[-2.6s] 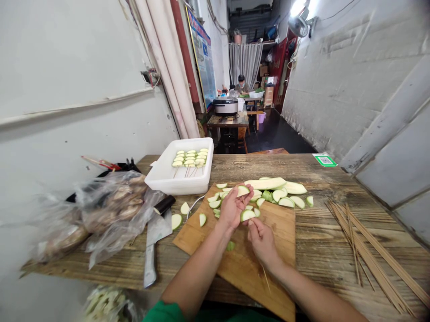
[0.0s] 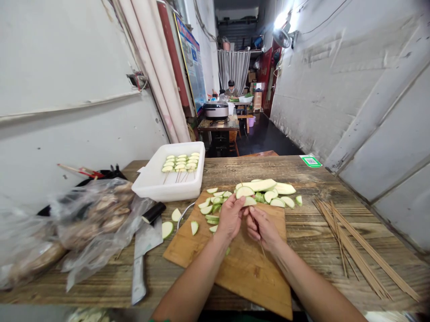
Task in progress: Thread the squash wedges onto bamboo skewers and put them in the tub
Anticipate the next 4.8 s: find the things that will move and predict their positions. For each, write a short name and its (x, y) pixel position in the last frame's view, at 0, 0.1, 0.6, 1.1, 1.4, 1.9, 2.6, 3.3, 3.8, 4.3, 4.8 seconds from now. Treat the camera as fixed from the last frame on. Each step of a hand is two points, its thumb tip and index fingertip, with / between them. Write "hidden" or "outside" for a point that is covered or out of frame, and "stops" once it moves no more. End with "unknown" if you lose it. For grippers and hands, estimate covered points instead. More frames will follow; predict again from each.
bamboo skewer: (255, 224) (252, 223) (251, 228) (253, 225) (253, 225) (254, 226) (250, 229) (274, 207) (261, 219) (250, 238) (249, 239)
squash wedge: (249, 201) (248, 202) (242, 207) (248, 203) (248, 203) (252, 204) (244, 210) (273, 192) (253, 202) (238, 220) (236, 221)
squash wedge: (245, 191) (244, 191) (238, 198) (244, 194) (243, 194) (245, 194) (240, 201) (272, 183) (248, 193) (232, 212) (231, 213)
squash wedge: hidden hidden hidden hidden hidden hidden hidden hidden (235, 194) (215, 194) (216, 194)
left hand: (246, 197)/(248, 193) (243, 196)/(247, 193) (241, 196)/(240, 189) (249, 200)/(254, 199) (246, 199)/(254, 198) (248, 201)/(257, 201) (236, 195)/(244, 195) (246, 212)/(239, 211) (236, 195)/(235, 193) (214, 190)/(215, 188) (216, 190)/(216, 189)
right hand: (251, 208)/(247, 214) (251, 208)/(246, 215) (244, 214)/(241, 220) (248, 210)/(248, 220) (247, 212)/(246, 221) (249, 211)/(249, 220) (244, 215)/(241, 222) (272, 196)/(267, 200) (255, 207)/(250, 213) (238, 226)/(237, 234) (238, 226)/(236, 235)

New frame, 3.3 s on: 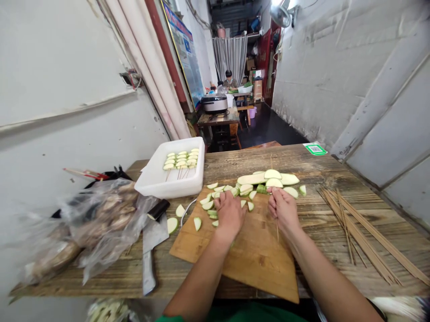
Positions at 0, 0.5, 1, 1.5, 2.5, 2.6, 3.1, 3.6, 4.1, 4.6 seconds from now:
bamboo skewer: (275, 199) (263, 211) (252, 230) stops
squash wedge: (274, 183) (254, 195) (240, 212) stops
squash wedge: (273, 174) (249, 186) (234, 206) stops
squash wedge: hidden (235, 187) (216, 188) (217, 188) stops
left hand: (248, 205)/(241, 204) (237, 188)/(235, 186) (215, 184)/(216, 183) (216, 185)/(217, 183) stops
right hand: (273, 187)/(269, 192) (256, 199)/(252, 206) (240, 219)/(240, 227) stops

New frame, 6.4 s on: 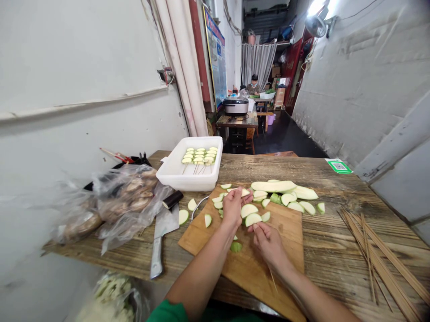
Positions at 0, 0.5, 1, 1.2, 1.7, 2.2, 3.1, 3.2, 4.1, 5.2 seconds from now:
bamboo skewer: (259, 240) (262, 235) (287, 216) (289, 214) (290, 216) (288, 215) (273, 221) (273, 221) (267, 222) (265, 225)
squash wedge: (253, 219) (256, 214) (286, 198) (289, 196) (289, 196) (288, 197) (268, 203) (268, 202) (264, 207) (261, 210)
squash wedge: (249, 210) (253, 205) (285, 189) (287, 186) (289, 187) (287, 189) (264, 193) (264, 193) (259, 193) (259, 200)
squash wedge: (245, 192) (252, 195) (286, 181) (287, 177) (289, 180) (288, 182) (262, 184) (263, 184) (255, 184) (252, 185)
left hand: (242, 187)/(244, 190) (247, 189)/(254, 190) (246, 191)/(249, 188) (263, 209)/(265, 206) (258, 212)/(270, 207) (235, 215)/(241, 209) (251, 207)/(256, 202) (252, 200)/(255, 196) (260, 198)/(270, 201) (252, 192)/(264, 193)
right hand: (253, 224)/(249, 232) (256, 219)/(251, 226) (282, 204)/(278, 205) (283, 203)/(280, 201) (285, 203)/(282, 202) (284, 203)/(279, 202) (268, 213)/(261, 213) (268, 213)/(262, 213) (264, 216)/(259, 221) (263, 218)/(257, 225)

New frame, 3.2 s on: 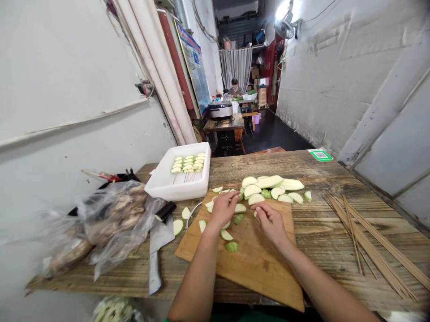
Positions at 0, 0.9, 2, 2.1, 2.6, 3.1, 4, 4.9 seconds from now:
bamboo skewer: (263, 216) (257, 218) (255, 220) (256, 221) (251, 228) (271, 210) (258, 221) (250, 234)
squash wedge: (256, 199) (253, 204) (250, 207) (250, 207) (243, 215) (268, 193) (249, 208) (239, 220)
squash wedge: (252, 191) (246, 191) (247, 197) (244, 199) (237, 206) (265, 184) (243, 199) (232, 213)
squash wedge: (249, 182) (242, 183) (239, 185) (238, 184) (229, 193) (263, 175) (238, 191) (226, 206)
squash wedge: hidden hidden hidden hidden hidden hidden (226, 191) (214, 191)
left hand: (241, 199)/(244, 195) (248, 196)/(257, 197) (239, 191)/(251, 191) (231, 188)/(245, 187) (222, 186)/(235, 188) (235, 197)/(234, 197) (228, 189)/(228, 191) (213, 188)/(215, 187)
right hand: (257, 208)/(252, 210) (254, 212)/(250, 218) (252, 214)/(248, 221) (251, 215)/(248, 222) (247, 221)/(244, 229) (269, 199)/(263, 204) (253, 213)/(250, 219) (243, 226)/(242, 234)

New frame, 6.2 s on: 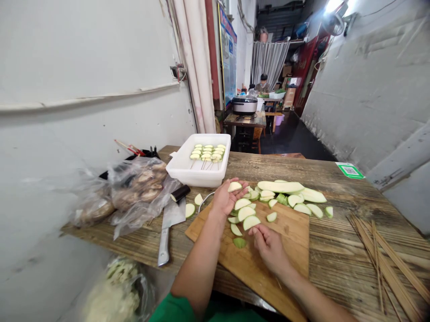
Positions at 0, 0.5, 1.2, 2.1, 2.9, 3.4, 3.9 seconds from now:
bamboo skewer: (259, 239) (259, 239) (259, 237) (260, 237) (261, 236) (262, 231) (269, 224)
squash wedge: (251, 223) (253, 222) (252, 221) (253, 221) (256, 220) (258, 215) (265, 209)
squash wedge: (246, 213) (247, 213) (247, 211) (248, 212) (252, 210) (254, 205) (264, 199)
squash wedge: (243, 204) (244, 203) (244, 202) (245, 202) (249, 201) (254, 195) (265, 189)
squash wedge: (234, 186) (238, 187) (239, 186) (241, 189) (247, 191) (251, 187) (263, 180)
left hand: (232, 180)/(237, 179) (234, 180)/(241, 180) (238, 180)/(241, 183) (240, 183)/(244, 185) (247, 185)/(250, 187) (242, 180)/(254, 185) (266, 193)/(266, 193)
right hand: (253, 229)/(250, 237) (255, 228)/(250, 237) (255, 229)/(250, 236) (255, 229)/(251, 236) (257, 227)/(253, 234) (261, 222)/(256, 229) (266, 219)/(260, 220)

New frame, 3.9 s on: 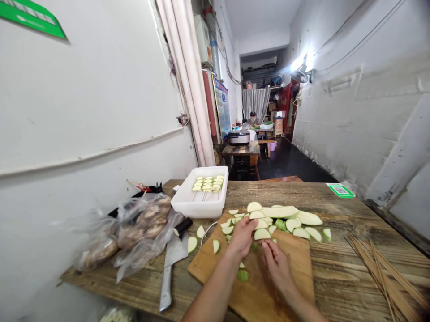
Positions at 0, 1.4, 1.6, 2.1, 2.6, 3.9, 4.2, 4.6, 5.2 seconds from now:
bamboo skewer: (265, 248) hidden hidden (197, 190) stops
squash wedge: (262, 234) (200, 188) stops
squash wedge: (260, 224) (201, 184) stops
squash wedge: (257, 215) hidden hidden (200, 182) stops
squash wedge: (254, 207) hidden hidden (201, 179) stops
bamboo skewer: hidden hidden hidden (388, 294) hidden (275, 253) (276, 257) (276, 259) (277, 260)
left hand: (260, 218)/(260, 218) (211, 170)/(209, 170) (225, 171)/(223, 170) (263, 257)/(263, 251) (279, 232)/(273, 229) (247, 207)/(245, 201) (246, 207)/(247, 203) (247, 208)/(248, 206) (247, 208)/(249, 206)
right hand: (263, 244)/(259, 246) (259, 246)/(254, 256) (265, 244)/(259, 252) (375, 270)/(388, 281) unknown

